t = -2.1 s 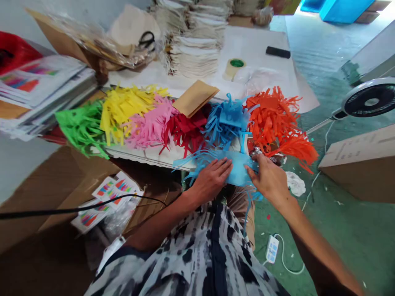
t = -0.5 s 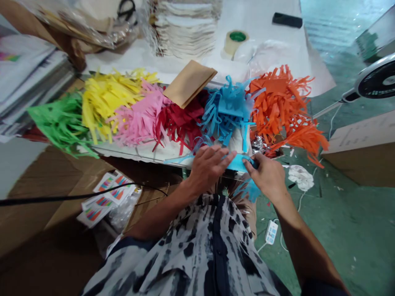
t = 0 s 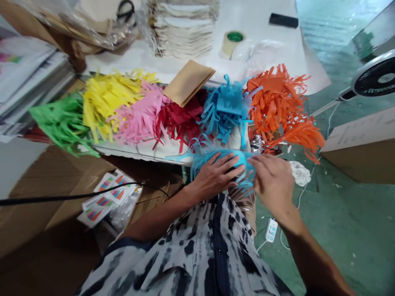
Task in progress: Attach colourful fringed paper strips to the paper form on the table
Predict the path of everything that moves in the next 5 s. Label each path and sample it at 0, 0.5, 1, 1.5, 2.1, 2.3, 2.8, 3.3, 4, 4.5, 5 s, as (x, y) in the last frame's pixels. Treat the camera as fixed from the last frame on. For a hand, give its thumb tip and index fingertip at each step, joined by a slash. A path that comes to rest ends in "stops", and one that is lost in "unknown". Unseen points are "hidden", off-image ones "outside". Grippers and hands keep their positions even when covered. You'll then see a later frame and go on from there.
left hand: (237, 184)/(243, 168) (202, 156)/(200, 158) (234, 183)/(240, 166) (213, 169)/(217, 165) (225, 164)/(227, 161) (201, 151)/(202, 150) (233, 172)/(235, 162) (224, 167)/(226, 165) (219, 167)/(224, 154) (221, 162)/(218, 162) (222, 156)/(215, 157)
right hand: (255, 170)/(247, 158) (247, 173)/(243, 169) (264, 172)/(263, 175) (245, 175)/(242, 160) (242, 174)/(243, 159) (243, 174)/(242, 159) (244, 171)/(241, 163) (245, 174)/(243, 167) (245, 173)/(241, 164) (248, 168)/(250, 168) (247, 165)/(251, 167)

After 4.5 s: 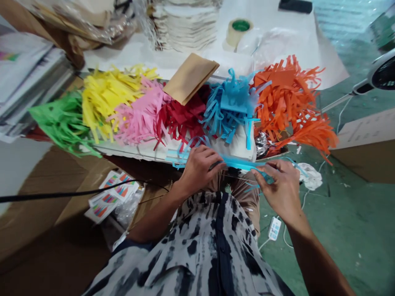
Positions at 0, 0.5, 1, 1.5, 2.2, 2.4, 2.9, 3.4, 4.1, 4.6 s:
left hand: (225, 164)/(222, 163) (225, 158)/(218, 158) (229, 169)/(242, 169) (208, 164)/(217, 162) (229, 163)/(225, 162) (226, 158)/(221, 158) (230, 165)/(237, 164) (229, 166)/(232, 165) (230, 160)/(225, 159) (220, 160)/(233, 158)
right hand: (254, 170)/(256, 170) (252, 167)/(256, 169) (251, 173)/(243, 166) (249, 178)/(242, 167) (252, 167)/(253, 168) (252, 164)/(253, 167) (250, 170)/(242, 166) (253, 172)/(248, 168) (248, 163)/(250, 164) (252, 166)/(249, 161)

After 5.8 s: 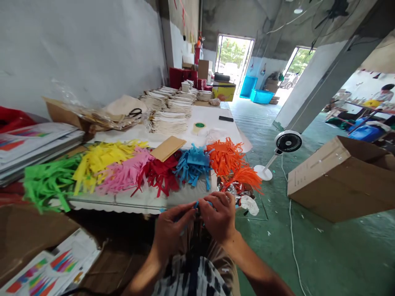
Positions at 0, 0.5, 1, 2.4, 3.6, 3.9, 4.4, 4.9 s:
light blue fringed paper sheet: (197, 206) (197, 231) (186, 197) (172, 179) (164, 183) (163, 185) (165, 180) (174, 182)
left hand: (196, 211)/(196, 206) (200, 204)/(197, 207) (194, 174)/(192, 177) (188, 169)/(188, 169) (181, 167)/(182, 170) (184, 169)/(185, 172) (184, 174)/(185, 176) (192, 181)/(193, 183)
right hand: (202, 202)/(199, 202) (201, 195)/(199, 195) (192, 167)/(195, 170) (198, 147)/(200, 147) (194, 144)/(197, 141) (200, 134)/(199, 133) (190, 171)/(190, 172) (196, 179)/(197, 182)

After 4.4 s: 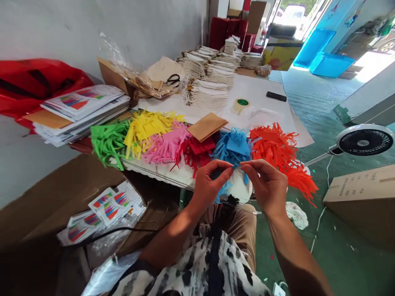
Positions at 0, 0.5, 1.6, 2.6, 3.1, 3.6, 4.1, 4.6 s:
light blue fringed paper sheet: (223, 179) (232, 183) (236, 189) (312, 149) (285, 161) stops
light blue fringed paper sheet: hidden hidden hidden hidden hidden (237, 140) (260, 95) (261, 178)
left hand: (235, 169)/(233, 169) (247, 181)/(246, 182) (257, 191)/(250, 185) (244, 190)/(246, 190) (236, 168)/(235, 171) (226, 144)/(230, 135) (226, 132)/(220, 118) (263, 179)/(258, 172)
right hand: (244, 166)/(242, 167) (251, 179)/(249, 180) (258, 189)/(257, 185) (289, 166)/(284, 150) (239, 153)/(237, 148) (244, 136)/(243, 136) (279, 87)/(276, 87) (277, 188)/(280, 190)

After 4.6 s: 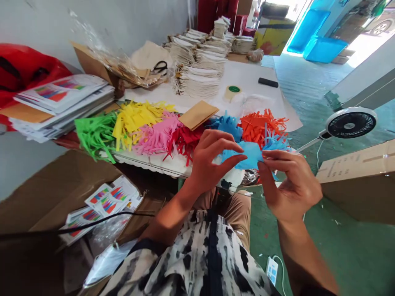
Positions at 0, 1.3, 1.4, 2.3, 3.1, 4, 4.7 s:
light blue fringed paper sheet: (246, 155) (239, 200) (240, 195) (230, 177) (228, 175) stops
left hand: (248, 156)/(242, 150) (234, 193)/(234, 181) (229, 188)/(230, 173) (224, 188)/(231, 180) (219, 171)/(216, 171) (218, 168)/(224, 162) (225, 190)/(231, 182)
right hand: (261, 164)/(262, 164) (258, 173)/(257, 177) (257, 168)/(259, 173) (235, 195)/(229, 180) (241, 175)/(242, 177) (236, 170)/(239, 173) (238, 189)/(234, 181)

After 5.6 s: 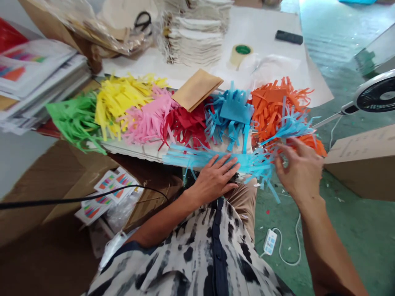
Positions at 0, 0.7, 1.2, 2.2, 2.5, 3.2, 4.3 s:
light blue fringed paper sheet: (238, 163) (228, 169) (229, 167) (234, 171) (224, 168) (234, 169) (232, 168)
left hand: (237, 186)/(241, 166) (215, 176)/(220, 175) (217, 164)/(213, 165) (225, 176)/(236, 174) (203, 168)/(213, 169) (227, 169)/(231, 168) (222, 164)/(219, 163)
right hand: (278, 155)/(277, 146) (244, 183)/(239, 180) (246, 170)/(249, 173) (256, 184)/(250, 179) (243, 183)/(239, 176) (243, 177)/(241, 173) (247, 171)/(248, 173)

